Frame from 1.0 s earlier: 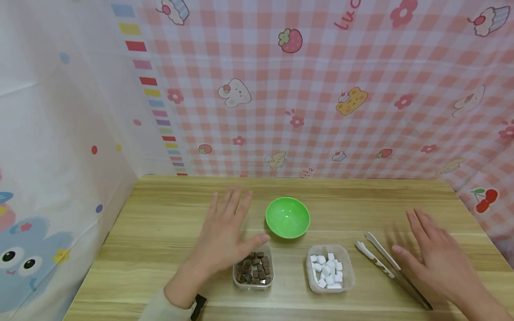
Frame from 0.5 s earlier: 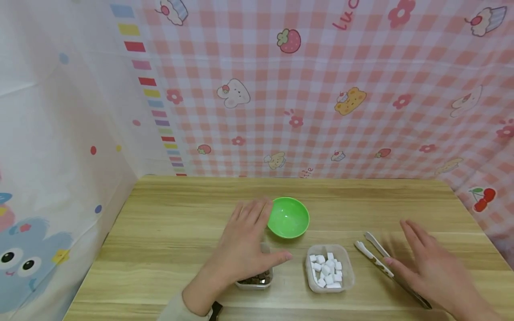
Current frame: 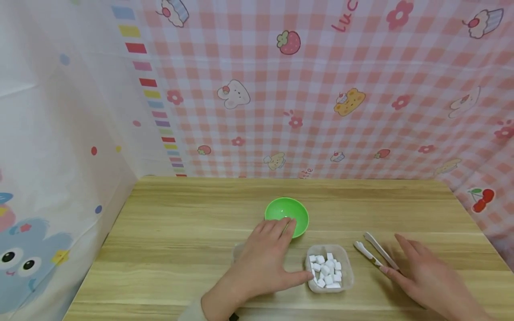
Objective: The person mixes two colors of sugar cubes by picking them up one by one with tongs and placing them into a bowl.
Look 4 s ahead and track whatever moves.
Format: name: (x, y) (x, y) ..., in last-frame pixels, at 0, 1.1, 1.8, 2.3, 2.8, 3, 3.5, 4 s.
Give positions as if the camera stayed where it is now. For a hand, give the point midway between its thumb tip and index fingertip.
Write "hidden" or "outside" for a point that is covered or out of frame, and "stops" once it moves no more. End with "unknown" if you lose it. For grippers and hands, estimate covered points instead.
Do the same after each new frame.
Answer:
white-tipped metal tongs: (385, 263) (387, 264) (389, 259) (398, 244) (407, 235) (408, 233) (396, 236) (378, 246)
left hand: (299, 242) (322, 264) stops
right hand: (381, 248) (377, 264) (382, 261) (389, 241) (399, 231) (400, 229) (391, 235) (370, 243)

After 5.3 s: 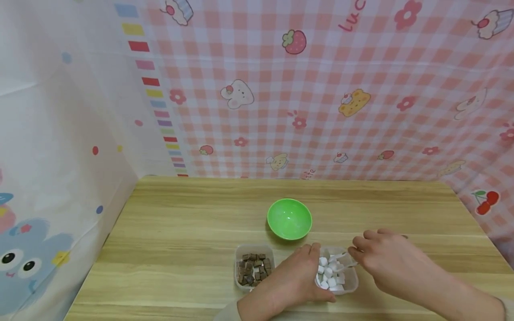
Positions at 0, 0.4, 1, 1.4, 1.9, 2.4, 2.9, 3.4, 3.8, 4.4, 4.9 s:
white-tipped metal tongs: (351, 259) (346, 260) (344, 258) (344, 259) (341, 259) (344, 259) (352, 259) (352, 261) (348, 259) (362, 247) (348, 219)
white sugar cube: hidden hidden hidden hidden hidden hidden hidden hidden (328, 264) (326, 252) (309, 220)
right hand: (361, 252) (360, 252) (358, 250) (358, 251) (356, 253) (356, 252) (362, 252) (359, 252) (360, 253) (359, 242) (343, 217)

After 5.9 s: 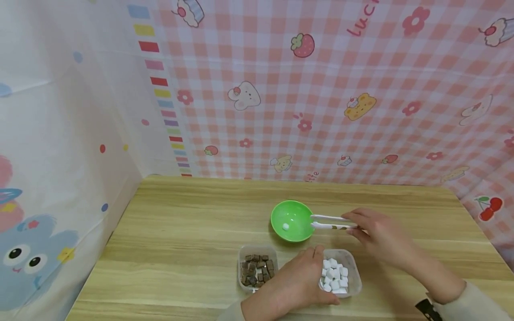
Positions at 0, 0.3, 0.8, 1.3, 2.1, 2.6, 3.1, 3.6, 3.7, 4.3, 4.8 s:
white-tipped metal tongs: (346, 223) (357, 222) (373, 232) (375, 249) (359, 262) (353, 266) (352, 267) (351, 268) (352, 268) (366, 257) (356, 229)
white sugar cube: hidden hidden hidden hidden hidden hidden hidden (332, 273) (332, 273) (332, 263) (316, 230)
right hand: (338, 222) (347, 219) (364, 230) (370, 247) (358, 260) (356, 263) (358, 264) (359, 264) (359, 265) (358, 253) (351, 228)

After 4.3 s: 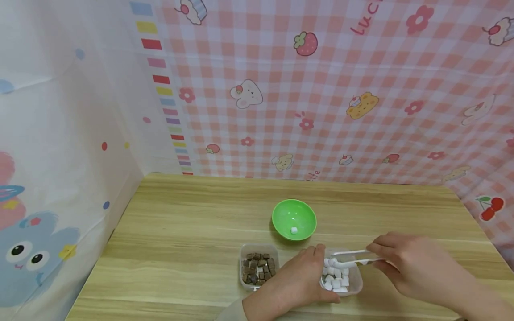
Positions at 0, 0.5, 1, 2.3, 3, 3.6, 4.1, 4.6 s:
white-tipped metal tongs: (368, 256) (358, 228) (341, 221) (370, 243) (362, 262) (357, 268) (355, 271) (363, 260)
white sugar cube: (333, 262) (318, 229) (306, 221) (287, 223) stops
right hand: (359, 252) (352, 227) (334, 219) (360, 240) (365, 260) (368, 265) (367, 264) (363, 259)

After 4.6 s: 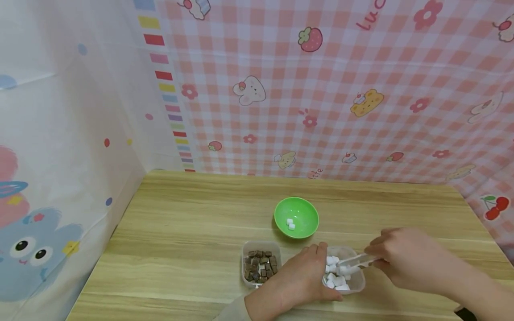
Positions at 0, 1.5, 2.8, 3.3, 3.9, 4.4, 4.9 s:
white-tipped metal tongs: (366, 259) (343, 220) (374, 251) (366, 262) (359, 269) (369, 262) (374, 250)
white sugar cube: (342, 269) (294, 217) stops
white sugar cube: hidden hidden hidden hidden (337, 278) (338, 272) (336, 255)
right hand: (366, 258) (337, 220) (366, 249) (365, 261) (365, 267) (365, 260) (367, 247)

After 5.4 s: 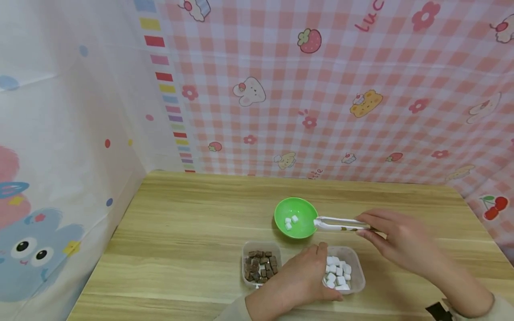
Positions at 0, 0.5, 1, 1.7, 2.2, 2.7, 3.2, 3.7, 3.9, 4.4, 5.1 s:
white-tipped metal tongs: (353, 225) (338, 220) (354, 223) (374, 246) (362, 256) (354, 259) (354, 257) (368, 252) (370, 248) (359, 228) (343, 224)
white sugar cube: (317, 223) (294, 223) stops
white sugar cube: hidden hidden hidden hidden hidden (332, 262) (332, 262) (335, 254) (334, 250) (321, 225) (300, 231)
right hand: (351, 224) (331, 218) (347, 220) (370, 244) (360, 253) (359, 256) (359, 254) (362, 248) (367, 246) (354, 228) (337, 221)

